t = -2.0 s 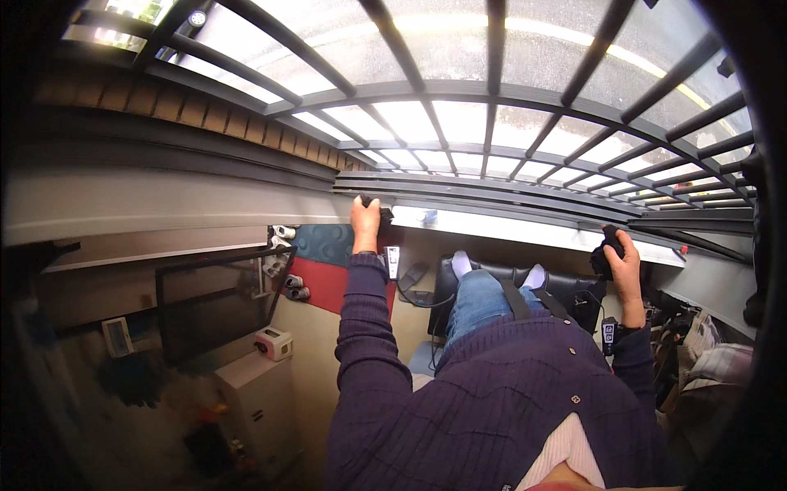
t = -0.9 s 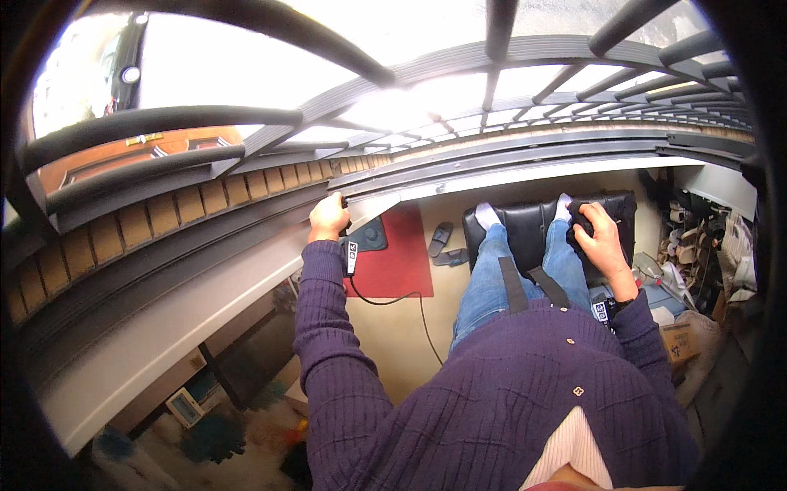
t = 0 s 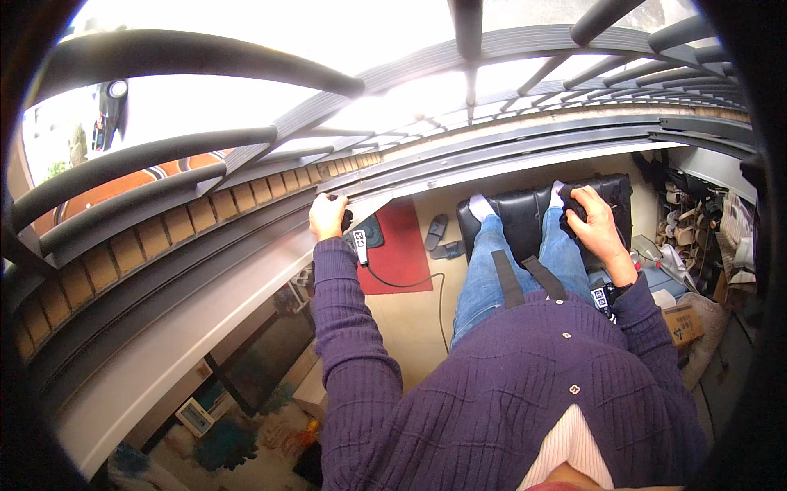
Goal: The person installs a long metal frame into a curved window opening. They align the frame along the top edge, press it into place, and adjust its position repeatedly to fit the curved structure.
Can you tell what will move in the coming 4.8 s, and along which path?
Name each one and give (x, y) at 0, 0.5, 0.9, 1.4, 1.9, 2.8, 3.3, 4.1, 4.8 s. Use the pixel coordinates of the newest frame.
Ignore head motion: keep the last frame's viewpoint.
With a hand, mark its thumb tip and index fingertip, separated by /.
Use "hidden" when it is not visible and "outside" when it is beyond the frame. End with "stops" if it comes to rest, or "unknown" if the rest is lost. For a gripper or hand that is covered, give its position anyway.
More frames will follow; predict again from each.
small black cloth: (343, 214) (367, 207) (362, 201) (376, 201) (387, 196) (395, 188) (493, 122) (501, 104) (485, 148)
large black cloth: (573, 211) (572, 213) (547, 200) (480, 175) (445, 180) (415, 191) (518, 129) (515, 117) (509, 163)
left hand: (344, 199)/(333, 198) (372, 183)/(367, 179) (363, 178)/(365, 180) (379, 196)/(372, 189) (395, 195)/(386, 187) (402, 187)/(401, 183) (501, 122)/(493, 106) (508, 111)/(502, 92) (500, 144)/(498, 137)
right hand: (572, 213)/(571, 196) (570, 215)/(570, 196) (543, 200)/(539, 178) (476, 176)/(475, 164) (444, 190)/(442, 175) (410, 193)/(412, 179) (514, 130)/(517, 110) (506, 105)/(503, 95) (518, 167)/(509, 146)

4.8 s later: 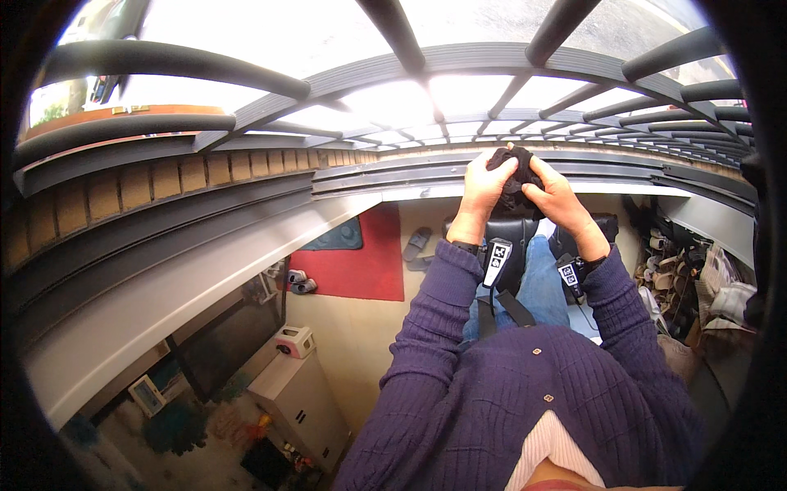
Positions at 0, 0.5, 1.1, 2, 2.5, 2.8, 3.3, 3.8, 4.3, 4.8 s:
small black cloth: (499, 162) (495, 162) (325, 212) (344, 204) (400, 196) (399, 195) (403, 196) (400, 197) (547, 133) (479, 193)
large black cloth: (520, 180) (522, 195) (512, 216) (496, 190) (438, 187) (442, 185) (418, 200) (436, 204) (564, 152) (516, 158)
left hand: (516, 160)/(513, 154) (504, 159)/(501, 158) (323, 203)/(314, 200) (347, 204)/(340, 198) (405, 201)/(401, 183) (403, 201)/(399, 183) (409, 200)/(405, 185) (407, 194)/(408, 187) (548, 142)/(543, 119) (488, 197)/(479, 178)
right hand: (528, 186)/(522, 164) (529, 187)/(526, 178) (510, 210)/(508, 200) (497, 199)/(495, 183) (438, 194)/(438, 185) (445, 194)/(442, 181) (416, 197)/(422, 195) (424, 190)/(420, 184) (558, 141)/(559, 123) (515, 167)/(515, 151)

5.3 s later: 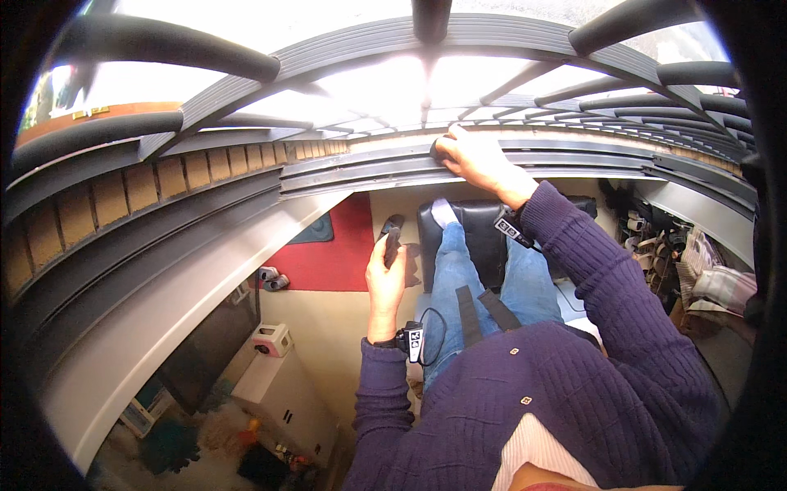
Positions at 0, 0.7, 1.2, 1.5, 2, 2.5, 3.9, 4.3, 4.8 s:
small black cloth: (391, 242) (392, 232) (373, 249) (350, 238) (335, 247) (341, 276) (341, 303) (376, 256) (395, 255)
large black cloth: (443, 152) (510, 97) (502, 87) (511, 114) (508, 159) (527, 163) (512, 158) (467, 187) (435, 211)
left hand: (403, 248)/(396, 234) (401, 235)/(390, 217) (382, 247)/(367, 230) (367, 237)/(356, 224) (343, 249)/(326, 230) (338, 266)/(333, 255) (344, 312)/(324, 281) (371, 256)/(372, 225) (392, 234)/(394, 218)
right hand: (447, 163)/(442, 149) (523, 113)/(525, 89) (503, 78)/(505, 65) (517, 98)/(525, 89) (521, 143)/(519, 126) (536, 153)/(544, 140) (523, 148)/(517, 137) (486, 166)/(461, 161) (448, 194)/(424, 195)

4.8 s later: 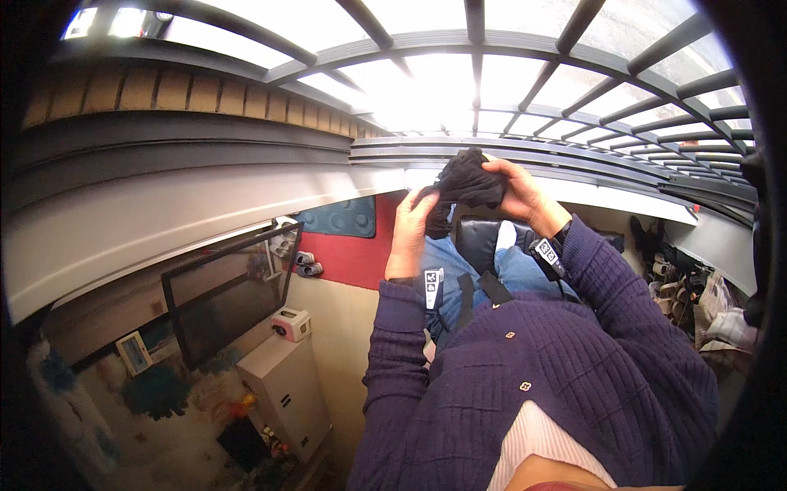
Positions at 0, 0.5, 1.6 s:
large black cloth: (472, 179) (474, 210) (450, 160)
left hand: (436, 193)/(439, 184) (428, 190)/(430, 188) (426, 198)/(427, 203)
right hand: (484, 165)/(465, 166) (463, 214)/(453, 202) (441, 165)/(437, 156)

